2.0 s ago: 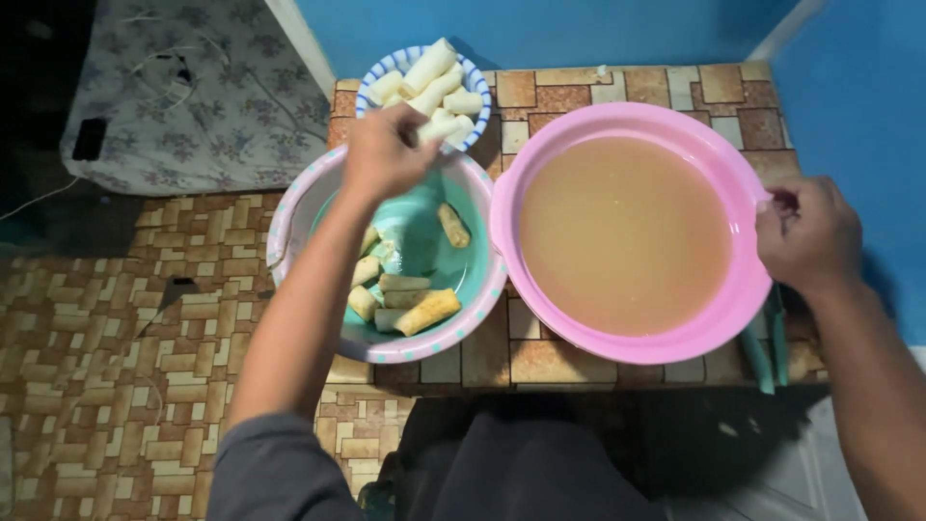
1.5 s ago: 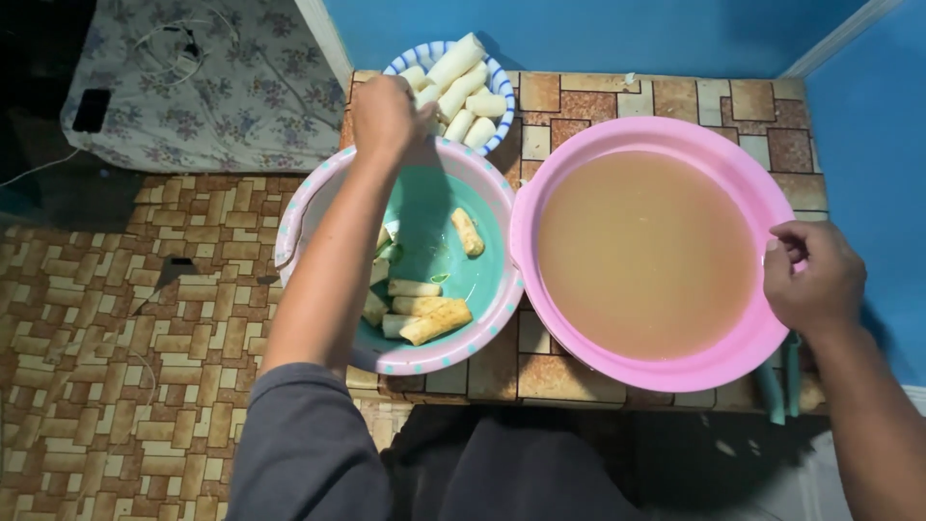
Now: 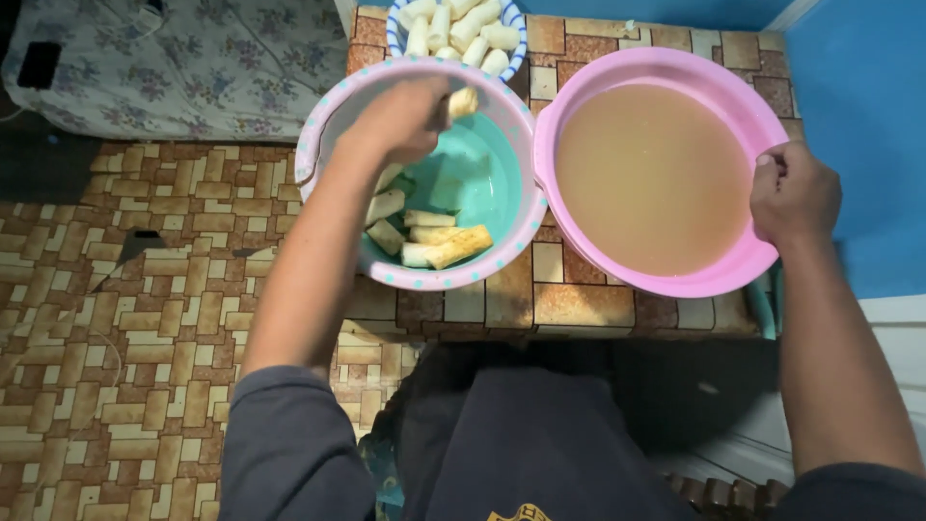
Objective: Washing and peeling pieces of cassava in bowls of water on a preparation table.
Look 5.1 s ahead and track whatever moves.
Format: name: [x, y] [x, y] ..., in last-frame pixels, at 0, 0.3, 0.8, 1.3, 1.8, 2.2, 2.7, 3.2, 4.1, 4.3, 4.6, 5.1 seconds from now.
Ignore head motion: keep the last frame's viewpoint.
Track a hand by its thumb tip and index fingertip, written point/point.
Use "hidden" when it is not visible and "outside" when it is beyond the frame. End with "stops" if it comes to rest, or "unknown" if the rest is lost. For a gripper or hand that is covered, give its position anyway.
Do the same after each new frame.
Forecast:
yellowish cassava piece: [457, 104] [611, 125] [636, 184] [639, 192] [644, 183] [639, 198] [637, 176] [641, 179] [644, 171] [645, 174] [647, 179] [641, 186]
left hand: [422, 126]/[446, 114] [587, 144]/[591, 127] [616, 186]/[623, 179] [629, 199]/[625, 210] [630, 190]/[618, 189] [624, 209]/[614, 203] [602, 194]/[607, 192] [613, 211]/[610, 189] [618, 186]/[621, 171] [654, 173]/[654, 164] [633, 175]/[634, 172] [637, 198]/[626, 204]
right hand: [770, 160]/[765, 165] [758, 159]/[757, 157] [637, 199]/[641, 184] [642, 194]/[656, 203] [654, 180]/[658, 177] [656, 177]/[662, 206] [639, 183]/[641, 171] [635, 179]/[640, 177] [647, 164]/[654, 179] [676, 155]/[674, 187] [658, 162]/[659, 181] [652, 162]/[667, 183]

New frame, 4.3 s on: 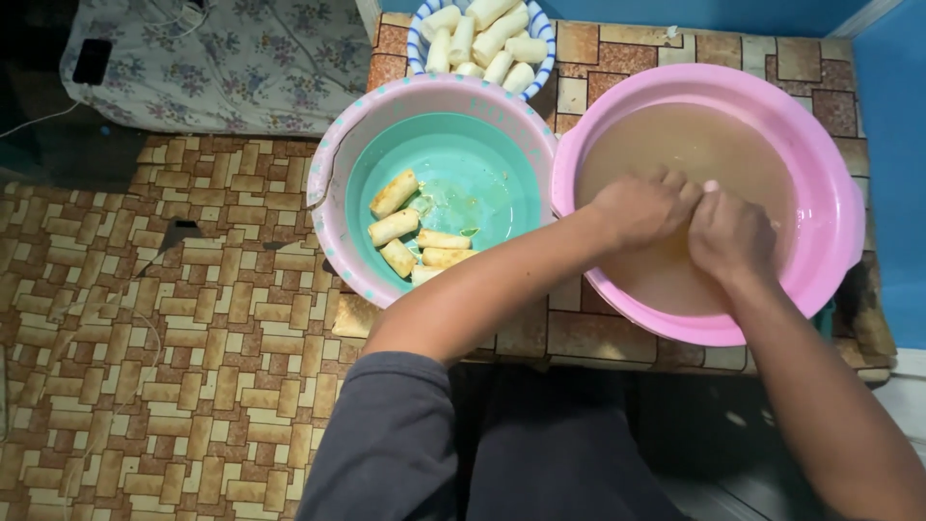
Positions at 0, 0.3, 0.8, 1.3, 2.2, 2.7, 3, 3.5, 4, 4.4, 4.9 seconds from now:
left hand: [686, 204]/[688, 193] [663, 204]/[666, 199] [666, 230]/[653, 234] [671, 205]/[674, 186] [655, 202]/[650, 202] [659, 198]/[658, 195] [631, 226]/[643, 203] [657, 206]/[652, 201] [643, 203]/[647, 195] [625, 238]/[647, 202] [649, 235]/[645, 206]
right hand: [712, 187]/[709, 219] [691, 195]/[692, 212] [683, 195]/[700, 217] [723, 178]/[714, 208] [694, 186]/[697, 215] [692, 192]/[697, 207] [688, 198]/[683, 192] [678, 199]/[681, 192] [669, 209]/[680, 200] [693, 195]/[699, 210] [701, 203]/[696, 206]

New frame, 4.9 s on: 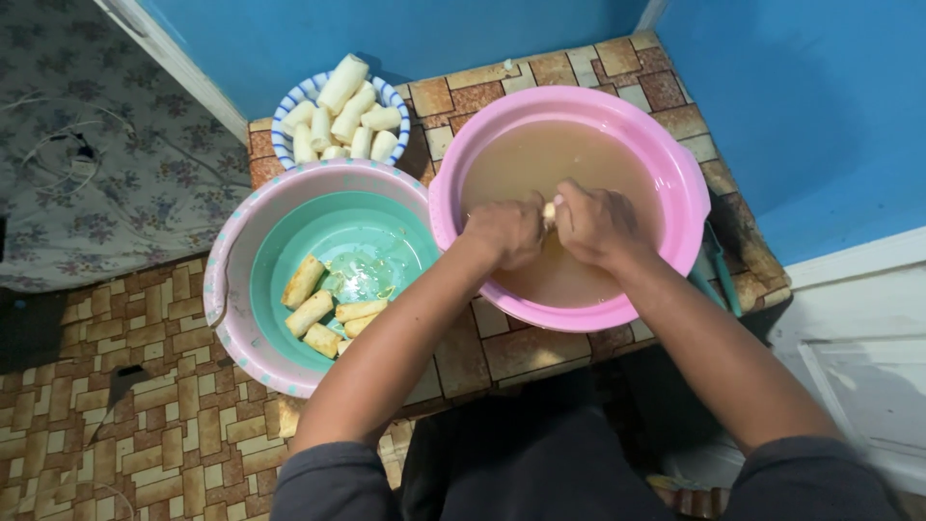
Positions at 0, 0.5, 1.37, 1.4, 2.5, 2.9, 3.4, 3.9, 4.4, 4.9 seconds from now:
left hand: [537, 242]/[528, 217] [546, 226]/[546, 207] [530, 225]/[543, 212] [531, 225]/[543, 213] [537, 247]/[548, 203] [547, 226]/[541, 195] [553, 242]/[543, 201] [534, 234]/[528, 208] stops
right hand: [565, 202]/[565, 205] [562, 189]/[576, 205] [550, 217]/[554, 208] [551, 217]/[555, 209] [558, 192]/[581, 222] [558, 195]/[571, 198] [555, 206]/[565, 203] [580, 195]/[569, 190] [554, 224]/[547, 214] [557, 226]/[549, 217]

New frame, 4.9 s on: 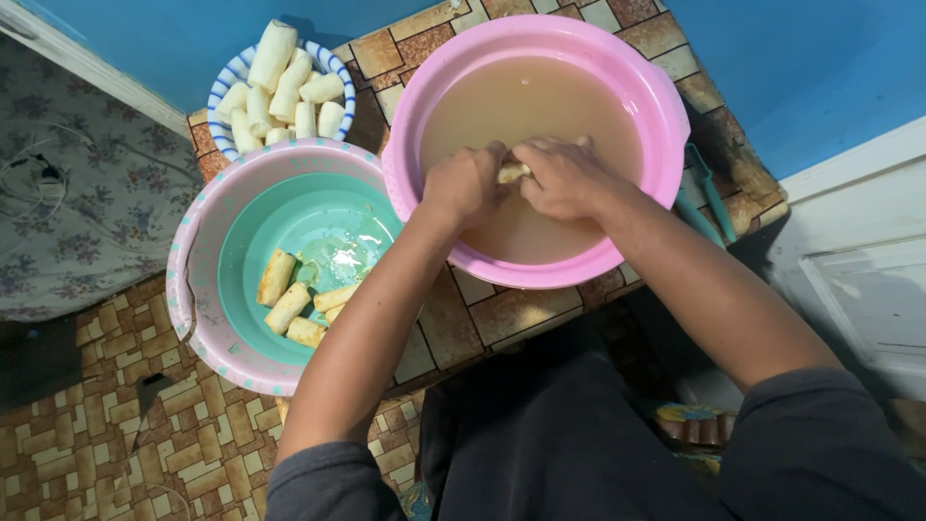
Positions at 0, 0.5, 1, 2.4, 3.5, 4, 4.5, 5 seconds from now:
yellowish cassava piece: [512, 172] [509, 164] [517, 165] [533, 161] [518, 163] [519, 171] [524, 159] [512, 151]
left hand: [499, 187]/[498, 163] [498, 161]/[503, 155] [500, 170]/[507, 160] [514, 171]/[514, 149] [514, 182]/[524, 157] [490, 206]/[499, 170] [515, 176]/[527, 157] [499, 167]/[501, 142]
right hand: [525, 178]/[517, 169] [536, 175]/[526, 169] [538, 175]/[519, 160] [541, 123]/[555, 165] [529, 138]/[544, 155] [522, 147]/[546, 164] [535, 127]/[548, 146] [522, 140]/[534, 142]

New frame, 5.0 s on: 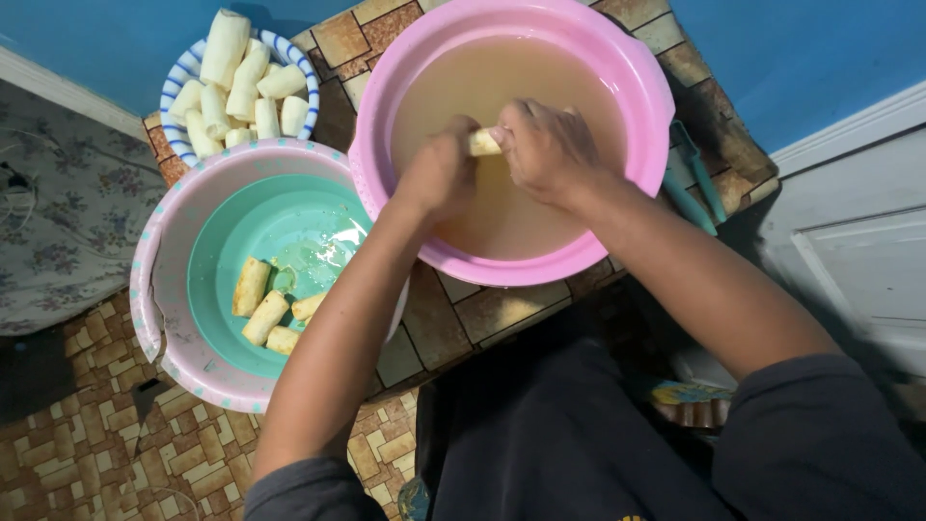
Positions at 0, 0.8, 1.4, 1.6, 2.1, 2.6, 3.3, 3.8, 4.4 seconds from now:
yellowish cassava piece: [488, 142] [490, 138] [499, 152] [516, 151] [508, 143] [506, 158] [499, 172] [506, 167] [500, 157]
left hand: [475, 159]/[477, 131] [465, 153]/[466, 149] [484, 160]/[482, 139] [501, 157]/[493, 133] [511, 160]/[496, 140] [504, 148]/[497, 143] [477, 172]/[474, 168] [492, 175]/[494, 167] [492, 160]/[497, 148]
right hand: [497, 130]/[511, 130] [503, 153]/[488, 121] [517, 161]/[506, 136] [519, 133]/[527, 131] [503, 149]/[528, 141] [520, 151]/[532, 164] [526, 173]/[533, 180] [526, 171]/[537, 176] [520, 162]/[526, 157]

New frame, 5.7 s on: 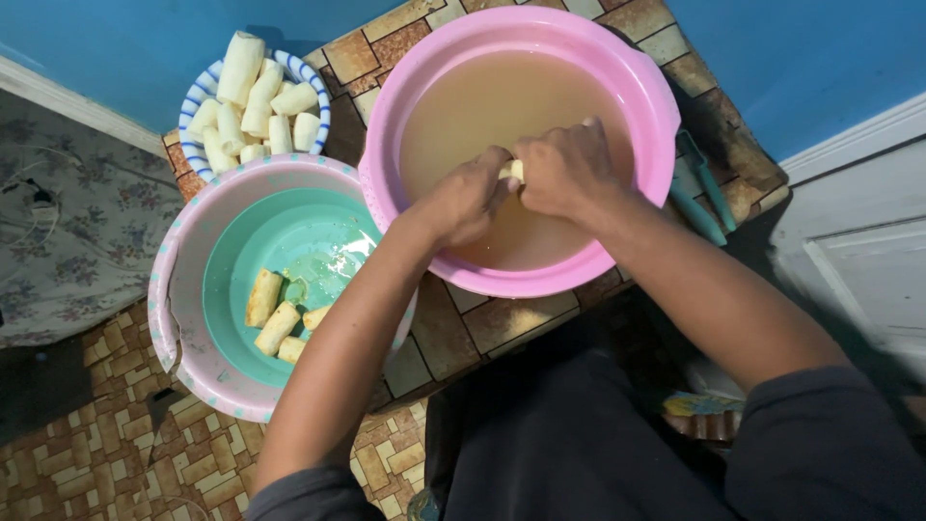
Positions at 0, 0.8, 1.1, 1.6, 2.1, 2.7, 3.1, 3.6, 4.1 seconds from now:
yellowish cassava piece: [514, 171] [511, 172] [500, 162] [503, 176] [508, 174] [505, 175] [501, 170] [495, 157] [515, 183]
left hand: [506, 186]/[505, 166] [504, 184]/[513, 168] [482, 184]/[468, 167] [499, 160]/[497, 174] [508, 191]/[506, 170] [496, 175]/[485, 179] [470, 182]/[477, 155] [479, 191]/[479, 175] [492, 182]/[492, 166]
right hand: [530, 174]/[538, 175] [520, 160]/[528, 157] [522, 173]/[514, 141] [525, 171]/[516, 161] [528, 175]/[530, 168] [528, 172]/[523, 161] [528, 174]/[527, 156] [521, 151]/[516, 145] [509, 194]/[534, 190]

